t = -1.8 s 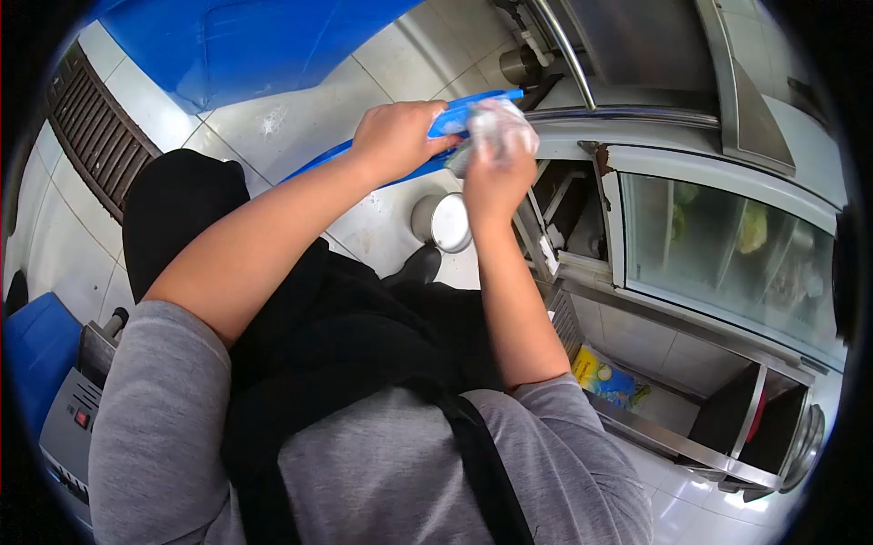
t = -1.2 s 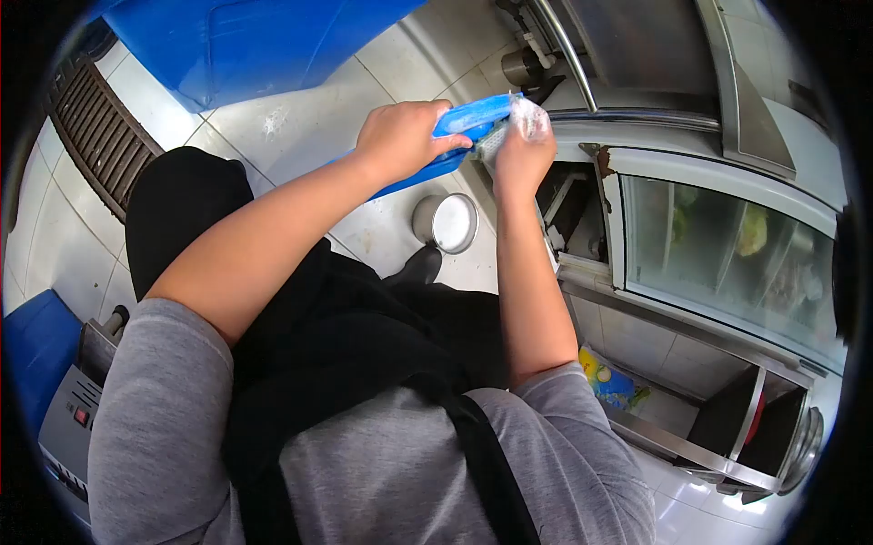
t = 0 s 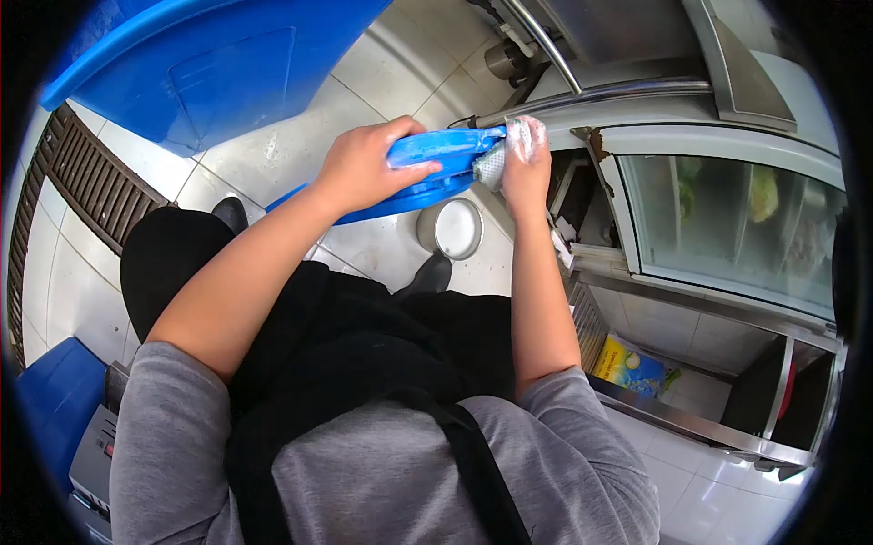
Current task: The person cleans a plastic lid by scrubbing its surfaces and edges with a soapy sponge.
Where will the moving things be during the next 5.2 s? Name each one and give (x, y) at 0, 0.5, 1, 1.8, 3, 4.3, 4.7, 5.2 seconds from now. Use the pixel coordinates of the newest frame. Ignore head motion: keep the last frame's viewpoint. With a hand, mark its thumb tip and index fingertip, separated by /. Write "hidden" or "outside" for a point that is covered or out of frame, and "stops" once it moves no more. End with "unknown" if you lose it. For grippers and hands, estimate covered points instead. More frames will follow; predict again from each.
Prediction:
blue plastic lid: (416, 174) (386, 143) (394, 139) (412, 170) (418, 144) (370, 185) (386, 178) (393, 157)
soapy green sponge: (496, 161) (431, 147) (438, 141) (480, 143) (470, 149) (403, 144) (447, 137) (443, 128)
left hand: (437, 162)/(421, 140) (413, 139)/(405, 125) (402, 140)/(402, 124) (403, 140)/(399, 136) (390, 146)/(398, 113) (387, 149)/(382, 121) (394, 154)/(390, 130) (395, 143)/(392, 119)
right hand: (509, 122)/(515, 113) (429, 124)/(433, 107) (436, 116)/(428, 101) (489, 119)/(491, 108) (490, 117)/(497, 105) (394, 132)/(394, 117) (446, 108)/(453, 104) (460, 101)/(461, 93)

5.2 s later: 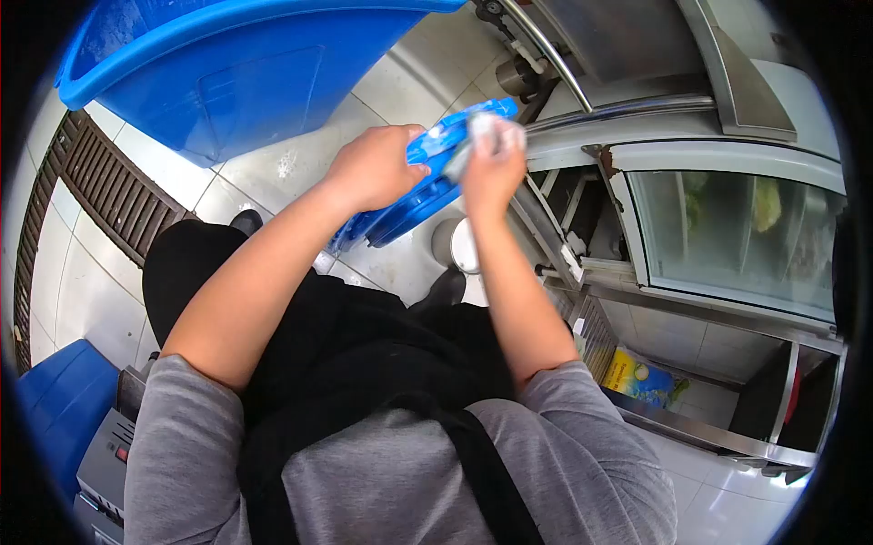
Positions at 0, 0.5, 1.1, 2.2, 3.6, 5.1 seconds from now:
blue plastic lid: (420, 177) (422, 177) (430, 172) (430, 177) (429, 191) (417, 213)
soapy green sponge: (467, 150) (450, 158) (490, 142) (458, 154) (459, 129) (453, 173)
left hand: (423, 165)/(418, 140) (423, 165)/(422, 140) (423, 164)/(419, 138) (423, 166)/(422, 139) (432, 170)/(430, 144) (430, 189)/(430, 160)
right hand: (483, 124)/(483, 117) (450, 141)/(451, 129) (508, 115)/(509, 105) (460, 137)/(459, 125) (452, 129)/(452, 118) (447, 168)/(447, 152)

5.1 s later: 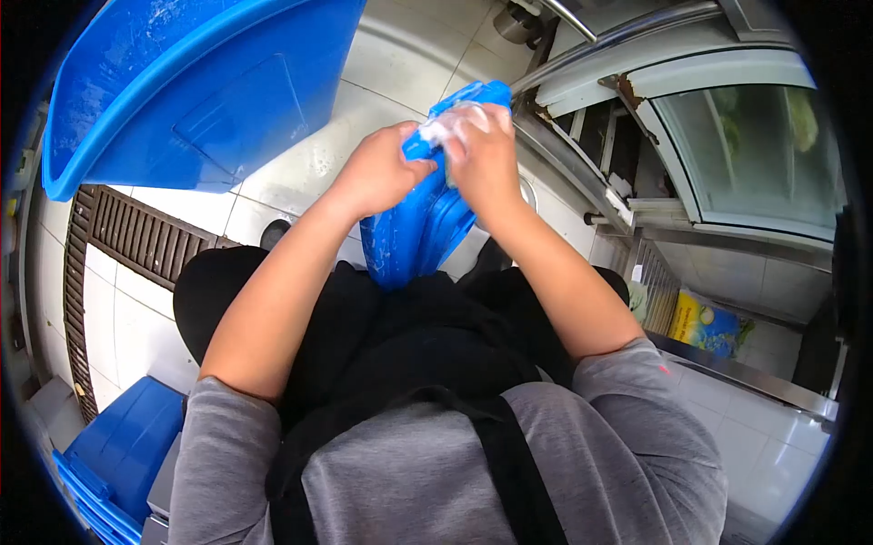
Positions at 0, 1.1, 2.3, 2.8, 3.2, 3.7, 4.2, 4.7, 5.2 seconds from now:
blue plastic lid: (423, 191) (425, 153) (435, 166) (428, 187) (416, 212) (410, 160) (401, 160) stops
soapy green sponge: (450, 139) (483, 132) (476, 141) (546, 166) (516, 201) (503, 157) (471, 122) (465, 101) (473, 101)
left hand: (428, 162)/(424, 132) (419, 149)/(414, 97) (424, 162)/(425, 108) (401, 174)/(414, 118) (438, 202)/(450, 162) (420, 160)/(428, 133) (404, 147)/(412, 115) (404, 139)/(411, 110) (401, 140)/(407, 109)
right hand: (442, 136)/(437, 119) (494, 103)/(495, 95) (473, 116)/(478, 107) (525, 148)/(533, 130) (500, 205)/(507, 183) (489, 138)/(494, 116) (460, 112)/(446, 101) (456, 96)/(438, 85) (472, 88)/(451, 78)

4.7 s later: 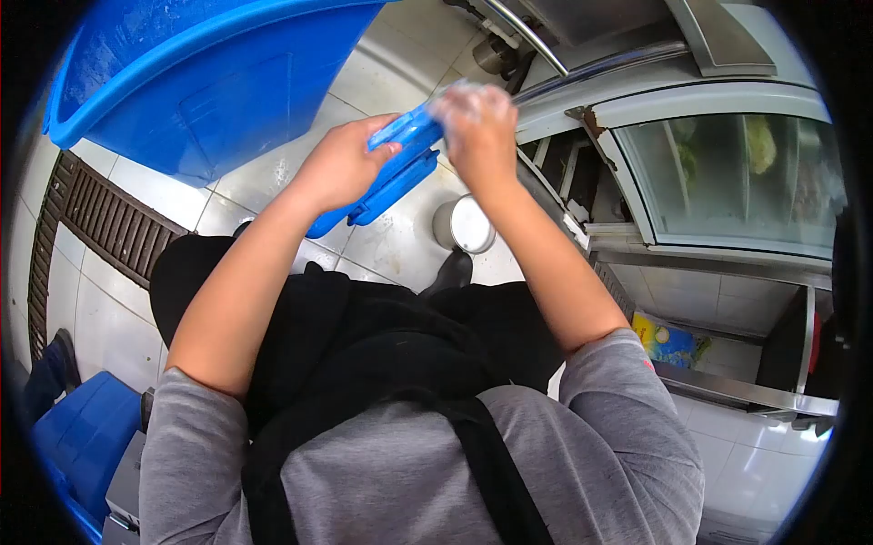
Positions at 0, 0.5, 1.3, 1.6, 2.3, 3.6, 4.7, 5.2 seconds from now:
blue plastic lid: (393, 161) (391, 162) (391, 159) (393, 158) (388, 161) (353, 144) (367, 148) (364, 159)
soapy green sponge: (453, 116) (459, 118) (451, 118) (465, 113) (427, 132) (417, 133) (407, 118) (395, 131)
left hand: (398, 143)/(405, 120) (394, 143)/(401, 118) (394, 141)/(402, 117) (394, 141)/(402, 117) (392, 135)/(401, 113) (365, 139)/(353, 119) (378, 130)/(360, 115) (377, 133)/(361, 113)
right hand: (445, 111)/(433, 100) (459, 107)/(443, 96) (446, 96)/(435, 89) (464, 82)/(456, 74) (425, 112)/(414, 107) (422, 102)/(419, 92) (408, 80)/(404, 77) (404, 95)/(396, 89)

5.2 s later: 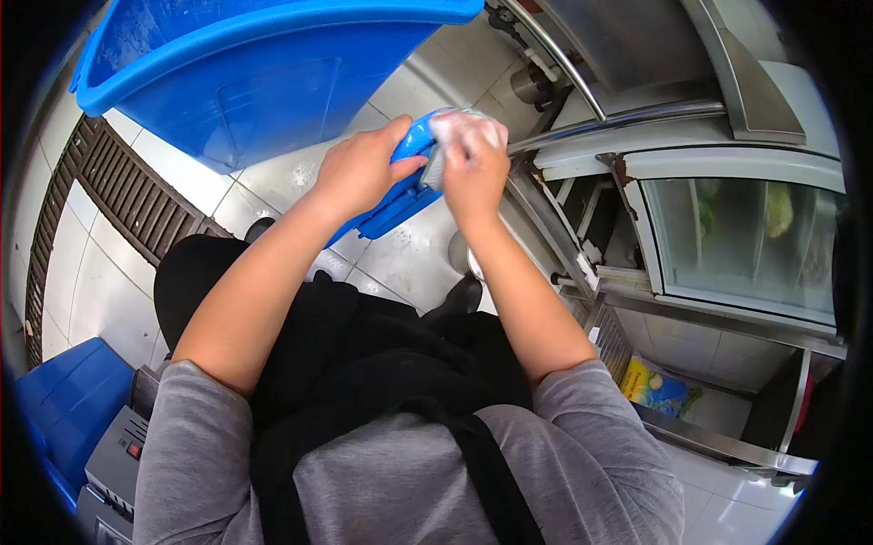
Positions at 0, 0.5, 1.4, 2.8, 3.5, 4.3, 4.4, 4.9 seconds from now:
blue plastic lid: (401, 183) (407, 183) (428, 183) (416, 169) (420, 157) (419, 162) (416, 155) (416, 166)
soapy green sponge: (438, 161) (446, 159) (475, 170) (444, 172) (424, 192) (443, 178) (429, 189) (442, 189)
left hand: (418, 159)/(405, 135) (422, 161)/(405, 140) (428, 176)/(406, 153) (412, 182)/(408, 158) (412, 181)/(403, 162) (417, 187)/(405, 169) (415, 183)/(404, 167) (417, 190)/(410, 173)
right hand: (452, 126)/(445, 118) (462, 124)/(456, 110) (485, 137)/(483, 129) (447, 144)/(442, 138) (433, 156)/(437, 148) (443, 151)/(439, 144) (429, 158)/(428, 151) (452, 152)/(452, 152)

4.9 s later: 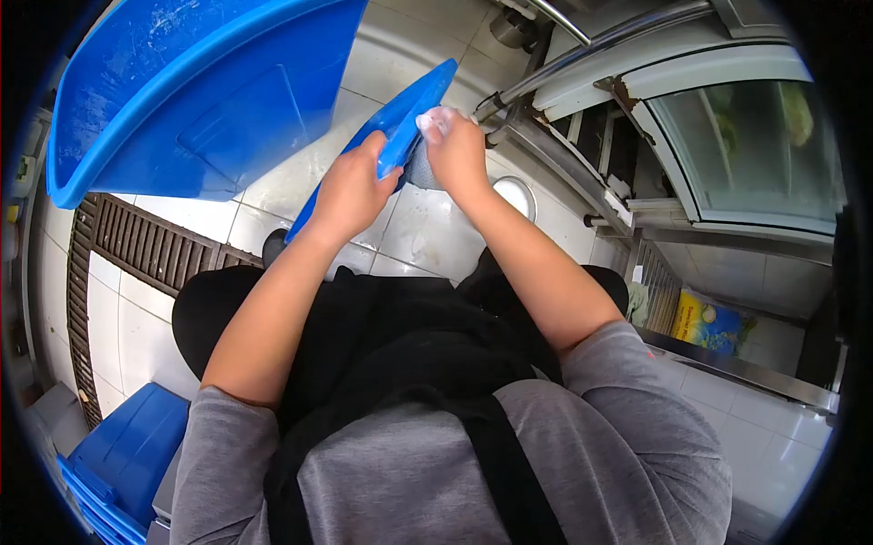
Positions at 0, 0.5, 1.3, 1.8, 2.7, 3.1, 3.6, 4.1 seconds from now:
blue plastic lid: (386, 143) (406, 175) (416, 190) (421, 183) (416, 172) (404, 171) (408, 177) (410, 179)
soapy green sponge: (424, 158) (449, 158) (458, 167) (425, 179) (458, 170) (426, 166) (441, 159) (445, 154)
right hand: (424, 118)/(425, 118) (452, 122)/(452, 119) (449, 144)/(443, 136) (422, 155)/(415, 151) (472, 133)/(470, 130) (426, 133)/(422, 131) (445, 124)/(436, 116) (444, 120)/(436, 111)

